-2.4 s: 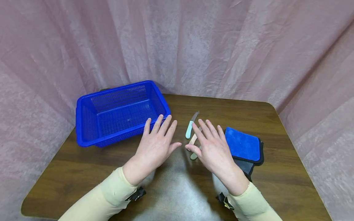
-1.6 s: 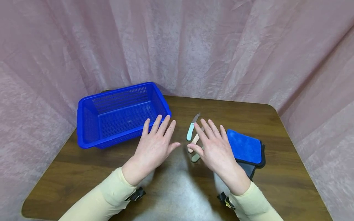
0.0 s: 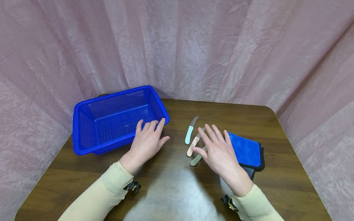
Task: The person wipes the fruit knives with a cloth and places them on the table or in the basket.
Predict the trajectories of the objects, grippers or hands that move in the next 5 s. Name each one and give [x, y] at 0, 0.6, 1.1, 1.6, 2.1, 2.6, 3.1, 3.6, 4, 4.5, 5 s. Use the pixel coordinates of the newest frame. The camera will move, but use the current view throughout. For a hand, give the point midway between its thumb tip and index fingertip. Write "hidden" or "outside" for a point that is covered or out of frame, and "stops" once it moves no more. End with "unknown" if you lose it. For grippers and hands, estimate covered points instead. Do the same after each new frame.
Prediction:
blue plastic basket: [120, 120] [121, 119] [122, 117] [125, 114] [127, 111] stops
left hand: [165, 128] [165, 130] [164, 130] [162, 132] [160, 133] [158, 133] [161, 130] [177, 132] [187, 138] [191, 139] [189, 134]
right hand: [194, 139] [205, 138] [216, 138] [221, 141] [221, 143] [221, 146] [223, 137] [223, 139] stops

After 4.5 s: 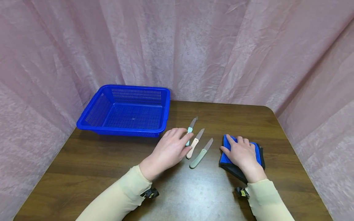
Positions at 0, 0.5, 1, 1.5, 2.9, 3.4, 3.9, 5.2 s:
blue and dark gray cloth: [242, 157] [242, 157] [242, 158] [241, 158] [239, 158] [233, 154] [227, 149] [207, 144]
left hand: [190, 140] [188, 135] [188, 134] [187, 136] [182, 131] [179, 134] [176, 139] [173, 134]
right hand: [222, 141] [223, 141] [223, 142] [223, 142] [223, 141] [219, 136] [213, 132] [191, 132]

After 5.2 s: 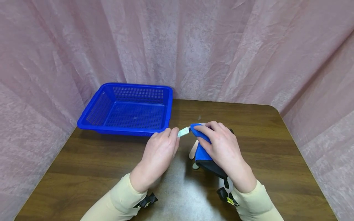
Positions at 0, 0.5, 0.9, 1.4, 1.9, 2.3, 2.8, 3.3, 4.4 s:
blue and dark gray cloth: [212, 149] [210, 149] [212, 149] [216, 148] [220, 146] [223, 146] [220, 147] [213, 151] [215, 150]
right hand: [194, 133] [192, 134] [193, 134] [199, 131] [203, 129] [207, 128] [204, 129] [194, 135] [197, 134]

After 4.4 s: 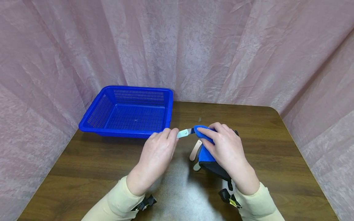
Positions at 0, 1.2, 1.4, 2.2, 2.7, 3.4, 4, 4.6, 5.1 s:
blue and dark gray cloth: [216, 151] [223, 147] [223, 147] [221, 147] [220, 147] [217, 149] [212, 152] [210, 154] [215, 151]
right hand: [197, 134] [208, 129] [208, 128] [206, 128] [205, 129] [200, 131] [193, 136] [191, 138] [196, 134]

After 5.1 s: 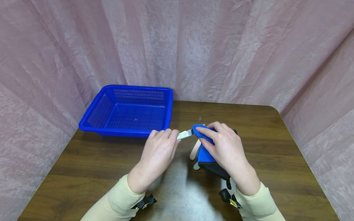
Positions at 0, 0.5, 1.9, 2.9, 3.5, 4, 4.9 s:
blue and dark gray cloth: [215, 150] [219, 148] [219, 148] hidden [214, 151] [218, 148] [222, 146]
right hand: [196, 134] [203, 130] [203, 129] unknown

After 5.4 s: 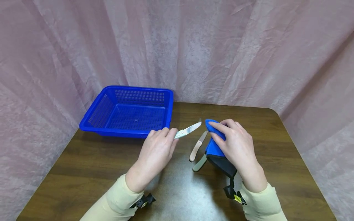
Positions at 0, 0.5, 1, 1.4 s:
fruit knife with light blue handle: [185, 132] [178, 128] [172, 122] [166, 118]
left hand: [174, 137] [168, 131] [164, 127] [157, 123]

